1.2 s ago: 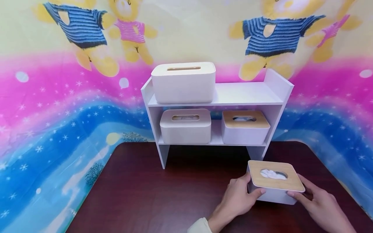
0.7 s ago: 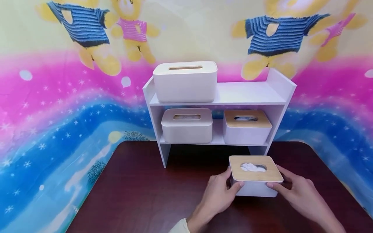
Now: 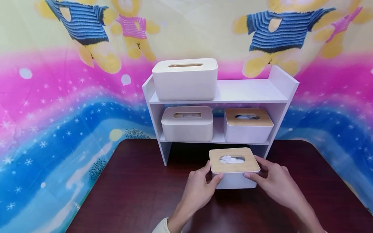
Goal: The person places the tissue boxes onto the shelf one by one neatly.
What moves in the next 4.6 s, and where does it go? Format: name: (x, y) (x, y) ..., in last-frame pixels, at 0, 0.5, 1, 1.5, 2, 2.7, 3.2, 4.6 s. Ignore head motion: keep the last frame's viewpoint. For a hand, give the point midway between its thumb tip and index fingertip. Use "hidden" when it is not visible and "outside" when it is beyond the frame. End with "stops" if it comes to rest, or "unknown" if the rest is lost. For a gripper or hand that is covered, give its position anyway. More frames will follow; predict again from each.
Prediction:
white tissue box with wooden lid: (234, 168) (229, 165) (230, 164) (233, 162) (239, 156) (250, 135) (260, 118) (258, 78)
left hand: (219, 167) (215, 163) (215, 162) (216, 161) (219, 154) (226, 132) (233, 112) (241, 76)
right hand: (251, 165) (246, 163) (247, 164) (252, 161) (261, 153) (278, 131) (293, 110) (288, 64)

